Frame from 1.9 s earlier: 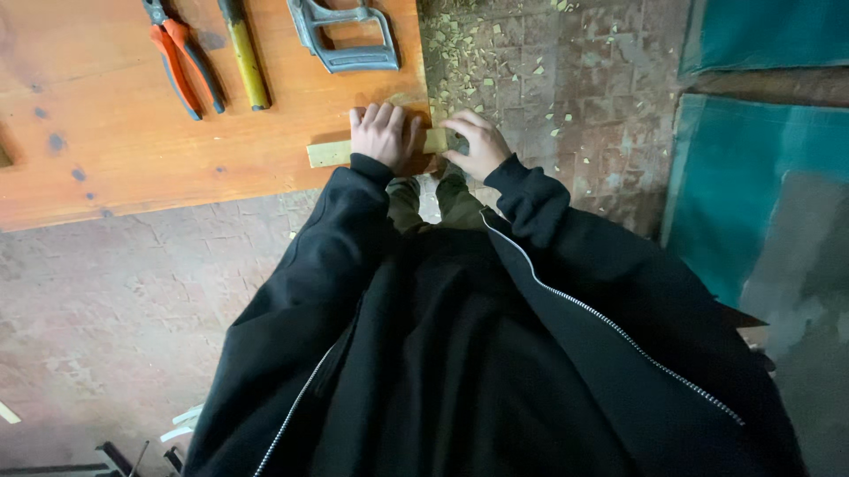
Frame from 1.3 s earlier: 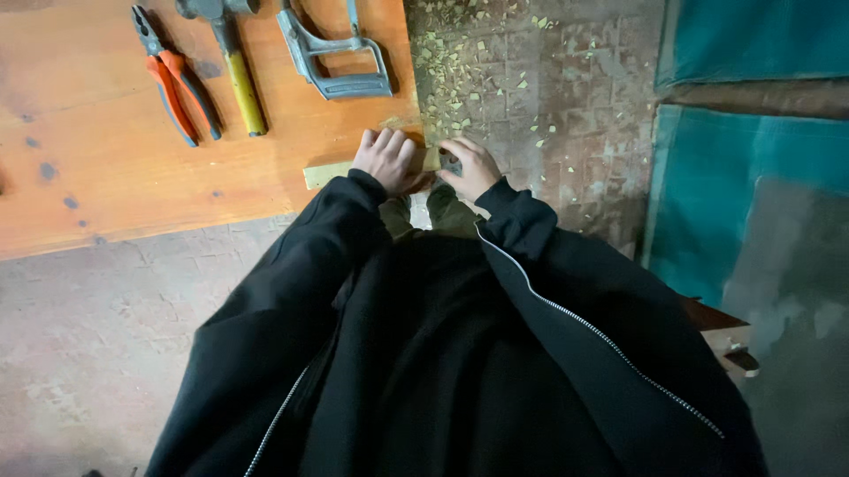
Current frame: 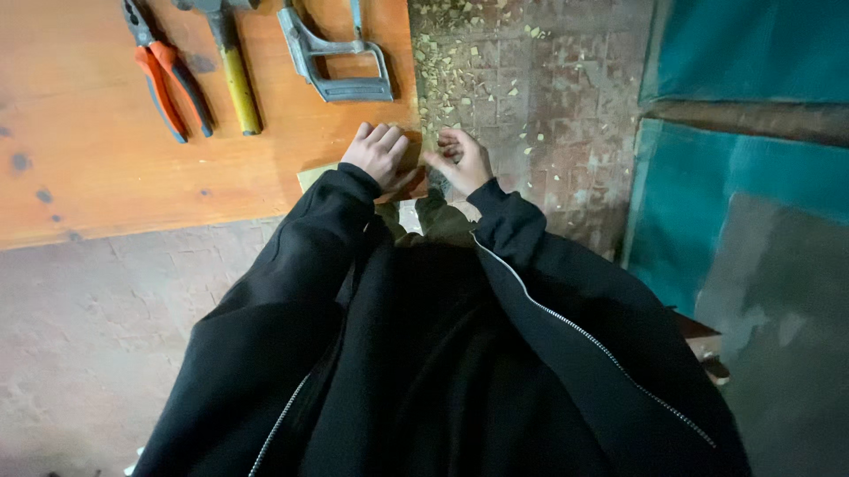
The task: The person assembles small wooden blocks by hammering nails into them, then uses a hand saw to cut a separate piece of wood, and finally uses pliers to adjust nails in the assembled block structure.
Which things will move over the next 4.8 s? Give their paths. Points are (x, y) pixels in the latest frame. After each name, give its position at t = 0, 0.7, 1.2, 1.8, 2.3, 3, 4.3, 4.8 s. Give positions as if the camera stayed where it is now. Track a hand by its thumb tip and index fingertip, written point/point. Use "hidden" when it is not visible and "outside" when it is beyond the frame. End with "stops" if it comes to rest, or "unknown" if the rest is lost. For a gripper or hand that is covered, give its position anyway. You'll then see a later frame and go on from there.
metal hacksaw: (334, 37) (334, 37) (334, 37) outside outside (471, 70) (454, 134) (452, 131)
flat wooden strip: (359, 171) (360, 166) (346, 164) (341, 163) (345, 166) (356, 164) (368, 163) (368, 162)
right hand: (426, 149)/(441, 132) (445, 129)/(434, 117) (384, 104)/(360, 89) (344, 92)/(326, 66) (351, 57)/(359, 48) (530, 221)/(519, 230) (444, 227)/(446, 237) (440, 223)/(438, 237)

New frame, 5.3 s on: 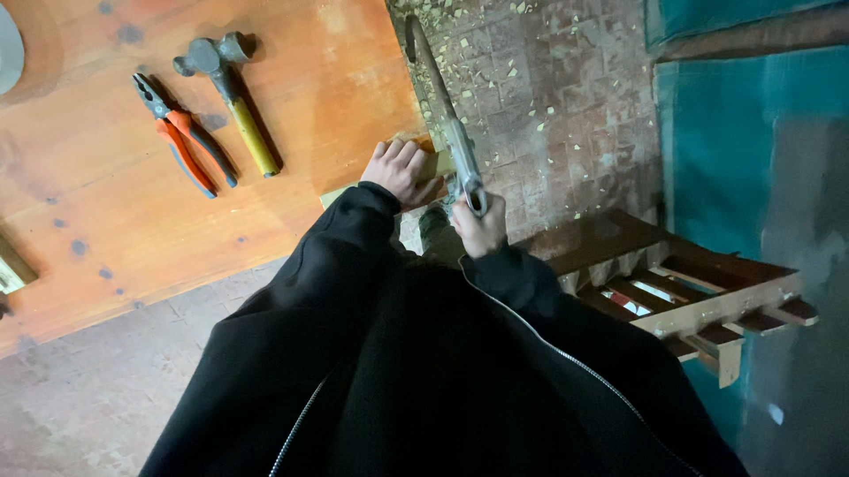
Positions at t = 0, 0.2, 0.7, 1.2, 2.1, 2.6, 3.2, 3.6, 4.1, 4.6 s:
metal hacksaw: (451, 119) (460, 143) (443, 102) (461, 136) (460, 127) (457, 120) (448, 103) (467, 143) (456, 120) (445, 106)
right hand: (453, 205)/(456, 211) (467, 233)/(470, 244) (446, 182)/(449, 190) (467, 219)/(474, 238) (464, 215)/(467, 221) (465, 211)/(466, 216) (450, 185)/(460, 199) (474, 229)/(480, 241) (464, 202)/(472, 203) (450, 198)/(453, 205)

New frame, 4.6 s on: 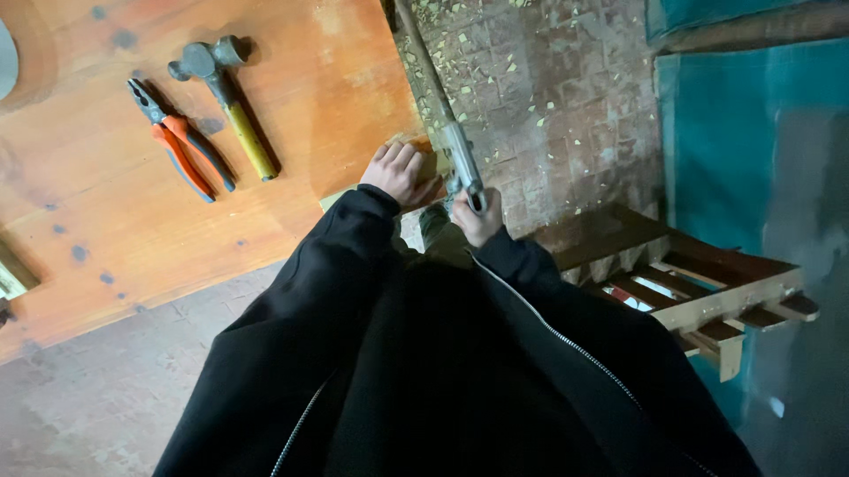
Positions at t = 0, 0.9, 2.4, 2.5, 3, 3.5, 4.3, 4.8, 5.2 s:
metal hacksaw: (446, 109) (443, 97) (452, 128) (445, 111) (457, 145) (443, 102) (443, 105) (463, 143) (445, 105)
right hand: (451, 201)/(454, 209) (442, 168)/(452, 182) (444, 210)/(457, 215) (443, 196)/(454, 198) (462, 229)/(473, 245) (447, 179)/(459, 194) (446, 180)/(456, 197) (461, 220)/(478, 242) (446, 178)/(456, 189)

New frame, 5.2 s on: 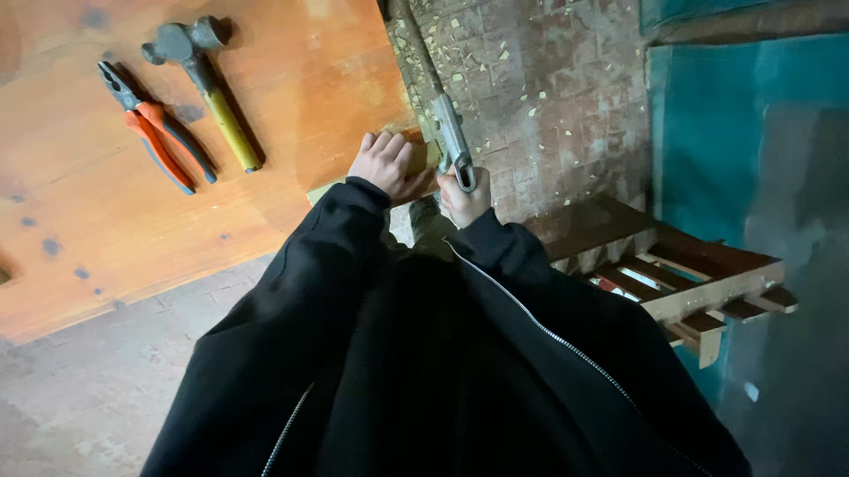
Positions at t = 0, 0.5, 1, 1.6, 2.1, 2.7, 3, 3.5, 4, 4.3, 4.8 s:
metal hacksaw: (438, 95) (446, 115) (439, 98) (432, 79) (437, 94) (454, 128) (429, 80) (449, 117) (441, 95) (450, 118) (442, 97)
right hand: (437, 171)/(447, 183) (444, 196)/(454, 210) (435, 167)/(451, 188) (431, 152)/(444, 164) (443, 174)/(451, 188) (468, 213)/(475, 228) (433, 157)/(447, 162) (453, 202)/(461, 207) (443, 178)/(452, 189) (458, 211)/(465, 218) (443, 176)/(449, 191)

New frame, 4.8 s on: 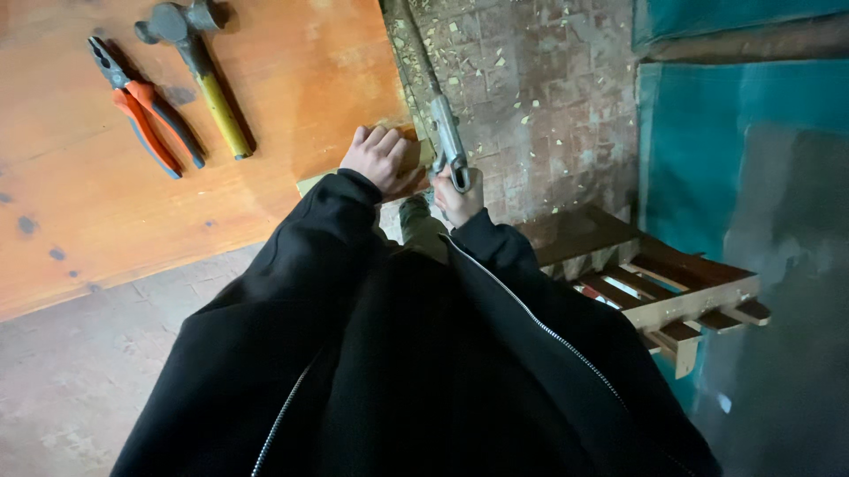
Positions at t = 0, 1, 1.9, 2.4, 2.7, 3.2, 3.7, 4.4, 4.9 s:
metal hacksaw: (435, 95) (456, 122) (445, 120) (443, 111) (434, 95) (433, 93) (432, 97) (432, 93) (439, 111)
right hand: (433, 174)/(438, 189) (463, 217)/(467, 215) (440, 209)/(447, 217) (435, 194)/(446, 209) (429, 174)/(440, 190) (430, 176)/(442, 183) (429, 180)/(435, 186) (428, 176)/(442, 181) (436, 194)/(446, 207)

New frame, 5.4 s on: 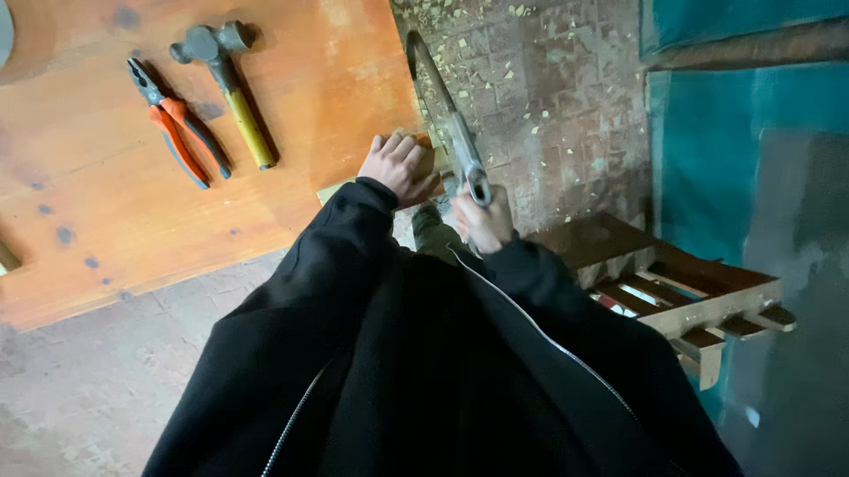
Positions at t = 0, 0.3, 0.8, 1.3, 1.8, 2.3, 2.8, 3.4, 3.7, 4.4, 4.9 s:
metal hacksaw: (452, 119) (445, 104) (457, 126) (452, 117) (447, 103) (458, 140) (451, 110) (442, 94) (447, 109) stops
right hand: (452, 197)/(460, 209) (445, 178)/(451, 189) (456, 209)/(465, 219) (452, 196)/(462, 208) (445, 183)/(453, 192) (454, 227)/(462, 230) (451, 195)/(461, 203) (441, 169)/(457, 184) (446, 179)/(456, 191) (439, 158)/(451, 172) (439, 158)/(459, 175)

